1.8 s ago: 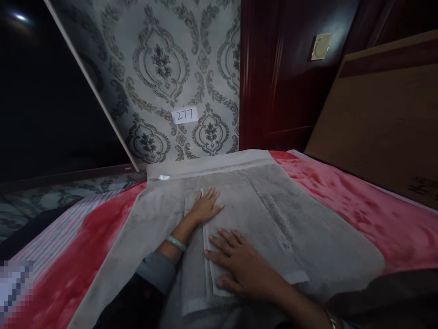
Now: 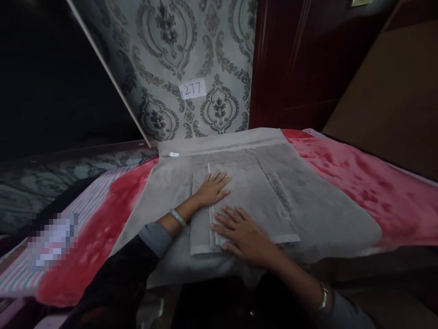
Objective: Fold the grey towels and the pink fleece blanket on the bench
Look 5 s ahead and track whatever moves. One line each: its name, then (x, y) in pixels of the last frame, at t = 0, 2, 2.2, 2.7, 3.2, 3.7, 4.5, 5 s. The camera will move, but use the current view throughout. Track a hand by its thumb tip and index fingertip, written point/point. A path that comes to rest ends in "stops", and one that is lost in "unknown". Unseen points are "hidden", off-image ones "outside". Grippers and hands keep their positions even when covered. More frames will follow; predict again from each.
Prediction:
small grey towel: (238, 199) (237, 199) (236, 199) (227, 119) (220, 202) stops
left hand: (229, 191)/(232, 178) (211, 179)/(207, 176) (211, 177)/(208, 175) (187, 114)/(178, 107) (174, 228)/(182, 212) (186, 235)/(186, 220) (176, 245)/(189, 232) (174, 235)/(177, 222)

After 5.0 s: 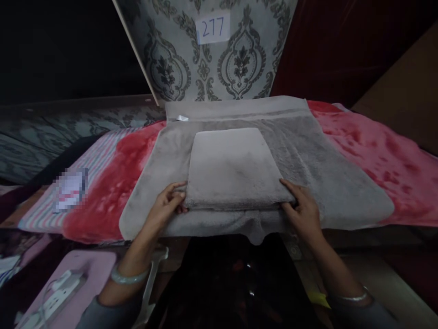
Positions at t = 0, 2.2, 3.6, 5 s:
small grey towel: (234, 168) (228, 172) (227, 175) (229, 166)
left hand: (186, 193)/(187, 183) (196, 142)/(193, 147) unknown
right hand: (282, 199)/(279, 180) (258, 147)/(257, 147) (255, 139)/(254, 140) (269, 171)/(267, 176)

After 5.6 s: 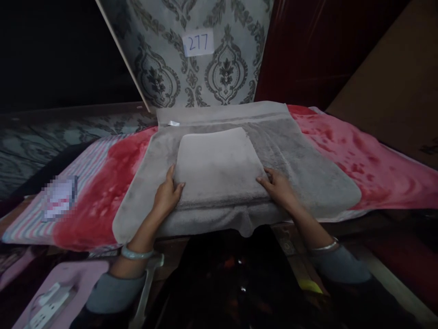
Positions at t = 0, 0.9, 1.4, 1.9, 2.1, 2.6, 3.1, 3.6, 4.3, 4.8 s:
left hand: (183, 184)/(174, 166) (223, 192)/(220, 171) (219, 193)/(216, 176) (179, 167)/(179, 160) (180, 169)/(182, 161) (183, 152)/(180, 148) (182, 144)/(182, 138) (208, 154)/(209, 142) (189, 143)/(185, 138) (218, 176)/(219, 161)
right hand: (257, 178)/(257, 169) (231, 188)/(228, 171) (231, 188)/(227, 173) (211, 181)/(205, 165) (209, 185)/(204, 170) (205, 181)/(199, 169) (191, 185)/(185, 170) (216, 153)/(215, 141) (229, 140)/(231, 133) (223, 171)/(224, 155)

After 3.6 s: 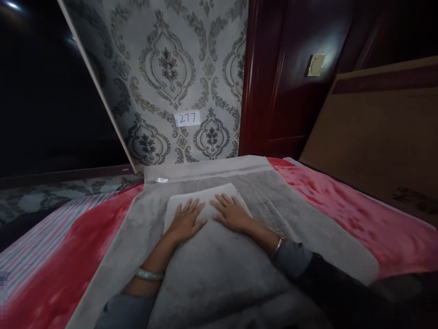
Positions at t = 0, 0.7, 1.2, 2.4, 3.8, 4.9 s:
left hand: (203, 219)/(203, 203) (181, 205)/(176, 199) (217, 253)/(216, 229) (227, 291)/(222, 257) (223, 277)/(214, 248) (233, 250)/(238, 231)
right hand: (212, 218)/(210, 202) (225, 200)/(226, 191) (223, 245)/(222, 221) (239, 274)/(230, 247) (233, 265)/(227, 242) (235, 284)/(219, 268)

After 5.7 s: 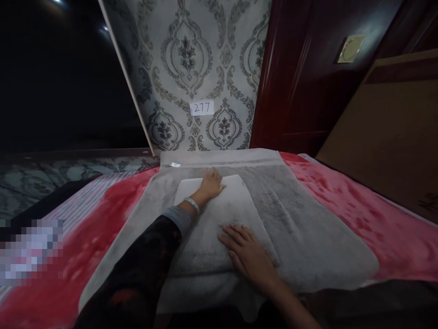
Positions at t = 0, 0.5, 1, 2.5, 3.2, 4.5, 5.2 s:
left hand: (226, 186)/(223, 178) (217, 219)/(224, 206) (202, 186)/(204, 180) (216, 225)/(220, 210) (235, 273)/(247, 238) (183, 268)/(184, 238) (179, 268)/(188, 247)
right hand: (231, 252)/(218, 237) (197, 265)/(188, 247) (200, 264)/(188, 247) (228, 228)/(216, 218) (226, 189)/(227, 180) (250, 230)/(245, 215) (272, 239)/(266, 222)

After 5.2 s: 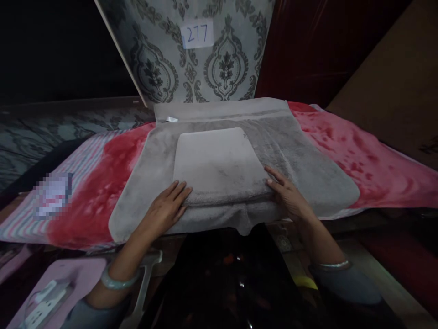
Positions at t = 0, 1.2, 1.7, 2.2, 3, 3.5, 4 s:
left hand: (184, 204)/(191, 190) (222, 202)/(225, 188) (216, 200)/(226, 193) (216, 189)/(210, 168) (191, 191)/(186, 175) (179, 187)/(178, 175) (178, 186)/(175, 174)
right hand: (267, 179)/(262, 167) (259, 183)/(255, 183) (264, 191)/(263, 181) (234, 187)/(231, 169) (256, 189)/(250, 174) (263, 185)/(259, 172) (261, 183)/(261, 171)

